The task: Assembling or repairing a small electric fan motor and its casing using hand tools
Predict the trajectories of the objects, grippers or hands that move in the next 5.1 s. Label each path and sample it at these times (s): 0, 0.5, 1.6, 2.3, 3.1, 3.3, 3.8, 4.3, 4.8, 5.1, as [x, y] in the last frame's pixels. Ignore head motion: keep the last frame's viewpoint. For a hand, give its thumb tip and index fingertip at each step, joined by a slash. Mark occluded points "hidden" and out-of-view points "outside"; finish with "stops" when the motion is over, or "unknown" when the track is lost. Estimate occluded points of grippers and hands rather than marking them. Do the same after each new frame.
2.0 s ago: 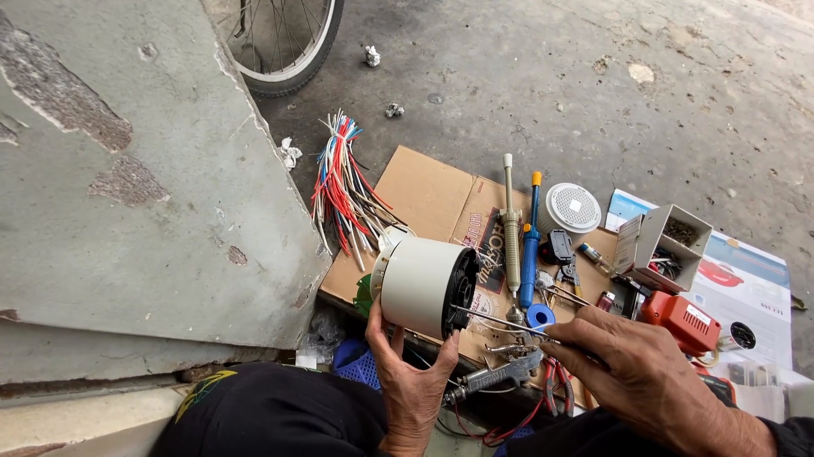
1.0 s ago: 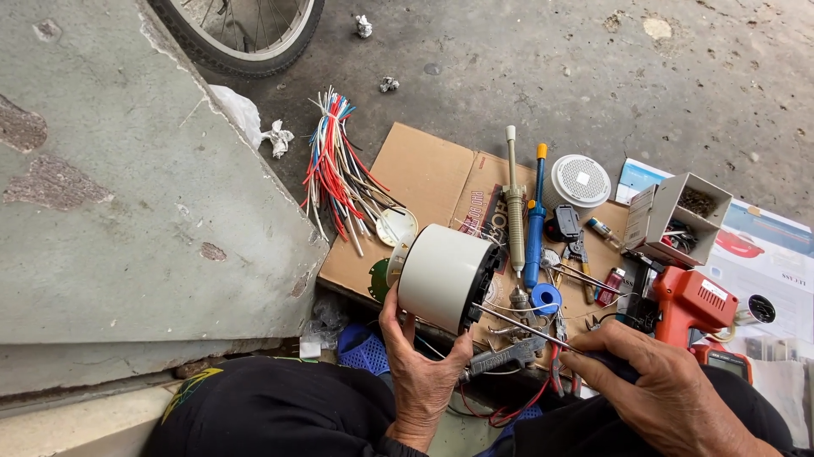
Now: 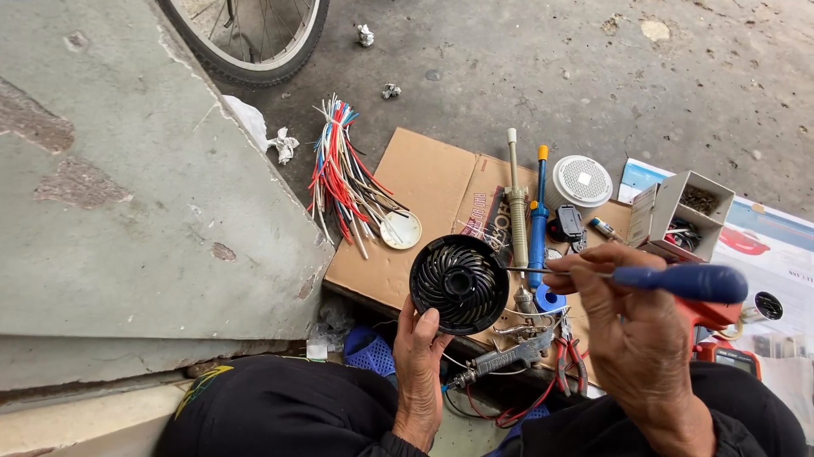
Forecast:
white cylindrical fan casing with black grille: [458, 284] [453, 285] [452, 287] [450, 283] [448, 295] [445, 295] [449, 293] [451, 296] [449, 287] [447, 285]
blue-handled screwdriver: [621, 275] [582, 292] [563, 303] [545, 311] [498, 422] [494, 429] [533, 386] [527, 360] [525, 330] [521, 295]
left hand: [432, 314]/[426, 284] [433, 316]/[409, 287] [430, 321]/[401, 289] [437, 312]/[398, 284] [409, 309]/[414, 291] [405, 310]/[419, 291] [412, 306]/[414, 290] [416, 307]/[411, 294] [428, 303]/[408, 293] [425, 303]/[410, 295]
right hand: [580, 276]/[590, 258] [543, 295]/[545, 287] [519, 297]/[521, 287] [508, 316]/[509, 293] [490, 390]/[470, 368] [481, 392]/[464, 372] [491, 360]/[487, 341] [486, 347]/[490, 338] [481, 332]/[481, 320] [477, 319]/[479, 312]

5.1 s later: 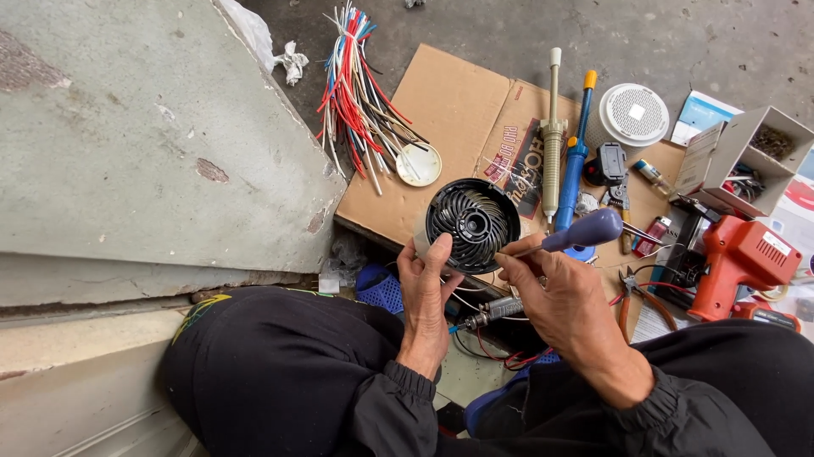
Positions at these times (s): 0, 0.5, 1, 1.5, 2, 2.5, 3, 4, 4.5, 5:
white cylindrical fan casing with black grille: [468, 227] [471, 229] [460, 231] [465, 230] [467, 230] [459, 226] [456, 225] [452, 227] stops
blue-handled screwdriver: [552, 242] [564, 277] [560, 270] [541, 300] [526, 299] [538, 303] [545, 303] [554, 304] [545, 303] [543, 303]
left hand: [443, 245]/[427, 236] [444, 249]/[423, 233] [440, 252]/[416, 234] [435, 255]/[416, 225] [437, 255]/[423, 224] [434, 252]/[414, 225] [441, 251]/[401, 226] [457, 259]/[396, 226] stops
right hand: [499, 266]/[502, 259] [518, 300]/[537, 230] [608, 289]/[592, 253] [574, 346]/[540, 303] [532, 349]/[533, 307] [554, 352]/[532, 319] [600, 348]/[563, 311] [569, 318]/[575, 319] [560, 318]/[551, 307] [549, 312]/[553, 312]

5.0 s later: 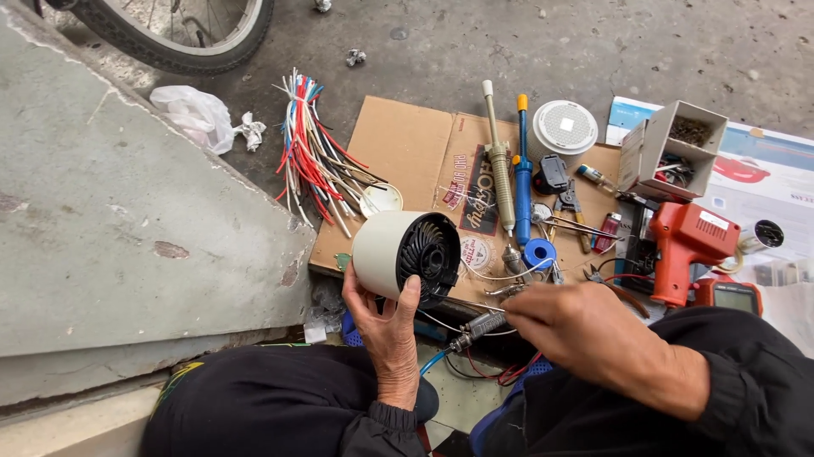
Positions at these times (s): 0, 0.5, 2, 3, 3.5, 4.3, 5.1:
white cylindrical fan casing with black grille: [407, 256] [412, 256] [412, 256] [424, 264] [432, 260] [443, 269] [451, 278]
blue-handled screwdriver: [504, 311] [505, 305] [507, 309] [494, 314] [505, 304] [540, 227] [494, 228]
left hand: [413, 283]/[356, 260] [411, 273]/[360, 257] [406, 272]/[363, 258] [398, 283]/[378, 264] [401, 276]/[381, 267] [422, 283]/[395, 270] [427, 284]/[414, 271]
right hand: [510, 318]/[514, 318] [539, 319]/[512, 301] [505, 321]/[499, 306] [494, 337]/[496, 299] [471, 310]/[470, 297] [468, 237]/[470, 217] [460, 238]/[456, 227]

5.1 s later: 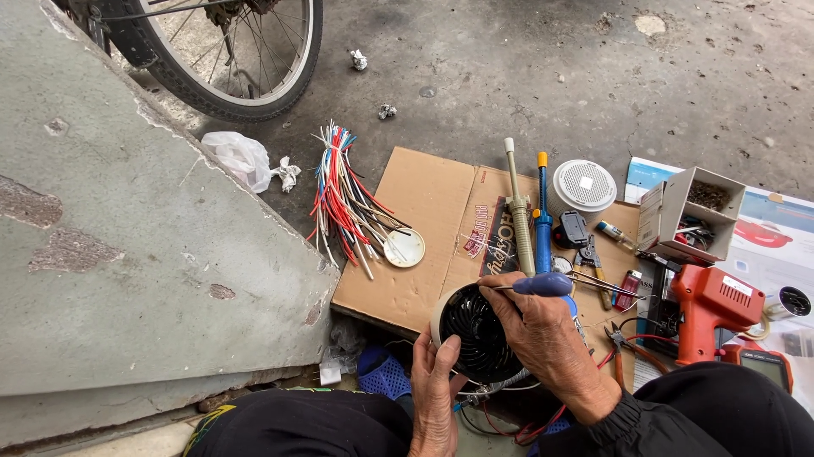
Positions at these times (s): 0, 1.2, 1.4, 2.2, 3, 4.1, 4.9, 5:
white cylindrical fan casing with black grille: [476, 331] [475, 329] [478, 328] [490, 324] [484, 322] [459, 322] stops
blue-handled screwdriver: [521, 287] [540, 285] [540, 286] [561, 327] [518, 344] [550, 355] [536, 351] [534, 351]
left hand: [452, 337]/[437, 321] [457, 339]/[432, 322] [459, 337]/[434, 317] [471, 344]/[450, 307] [476, 347]/[433, 311] [474, 349]/[411, 309] stops
right hand: [487, 295]/[484, 284] [556, 308]/[540, 279] [557, 309]/[542, 286] [583, 338]/[580, 306] [533, 370]/[523, 343] [550, 359]/[543, 364] [542, 361]/[556, 368] [532, 356]/[546, 368]

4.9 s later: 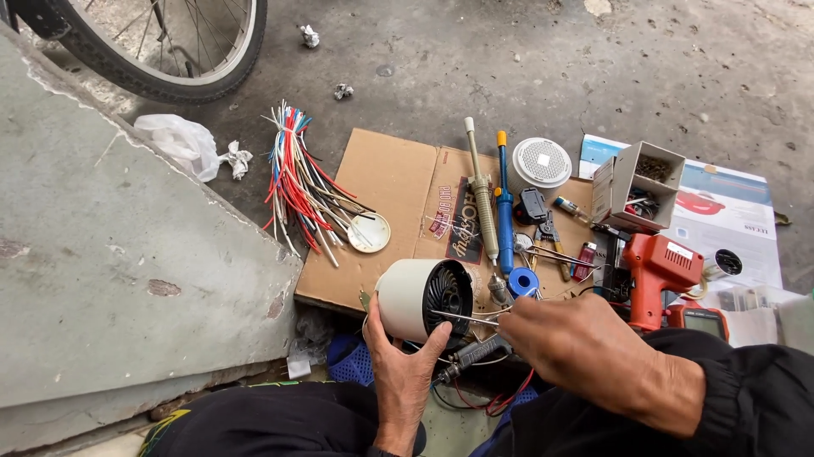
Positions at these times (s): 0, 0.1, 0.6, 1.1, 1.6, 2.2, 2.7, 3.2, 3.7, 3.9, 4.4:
blue-handled screwdriver: [502, 324] [501, 324] [503, 326] [501, 322] [566, 281] [553, 285] [536, 288] [530, 312] [532, 314] [530, 312] [521, 308]
left hand: [445, 326]/[377, 294] [445, 325]/[376, 294] [447, 326]/[377, 294] [445, 325]/[377, 293] [420, 317]/[381, 299] [413, 321]/[379, 300] [417, 321]/[376, 295] [424, 325]/[367, 289] [429, 331]/[368, 287] stops
right hand: [509, 333]/[521, 339] [499, 329]/[512, 340] [500, 328]/[523, 337] [493, 329]/[506, 326] [576, 296]/[592, 264] [560, 292]/[576, 259] [543, 304]/[550, 268] [540, 326]/[536, 312] [527, 315]/[537, 323] [524, 312]/[524, 323] [518, 311]/[527, 319]

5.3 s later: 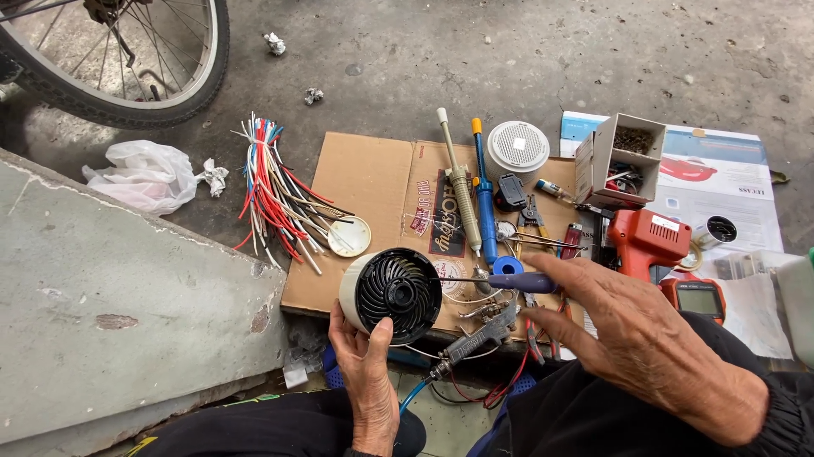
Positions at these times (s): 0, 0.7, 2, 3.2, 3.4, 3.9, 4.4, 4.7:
blue-handled screwdriver: [496, 281] [505, 283] [609, 256] [549, 265] stops
thin white cable: [467, 302] [467, 302] [467, 302] [460, 337] [459, 338] [450, 348] [458, 340] [457, 339]
left hand: [385, 324]/[340, 300] [389, 325]/[333, 301] [367, 316]/[365, 311] [355, 317]/[393, 299] [358, 317]/[397, 301] [364, 339]/[371, 302] [372, 339]/[380, 302] [373, 338]/[381, 304]
right hand: [533, 316]/[527, 259] [524, 300]/[520, 264] [597, 265]/[594, 276] [447, 303]/[436, 301] [448, 303]/[437, 302] [441, 309]/[437, 315] [449, 309]/[444, 314] [449, 308]/[445, 317]

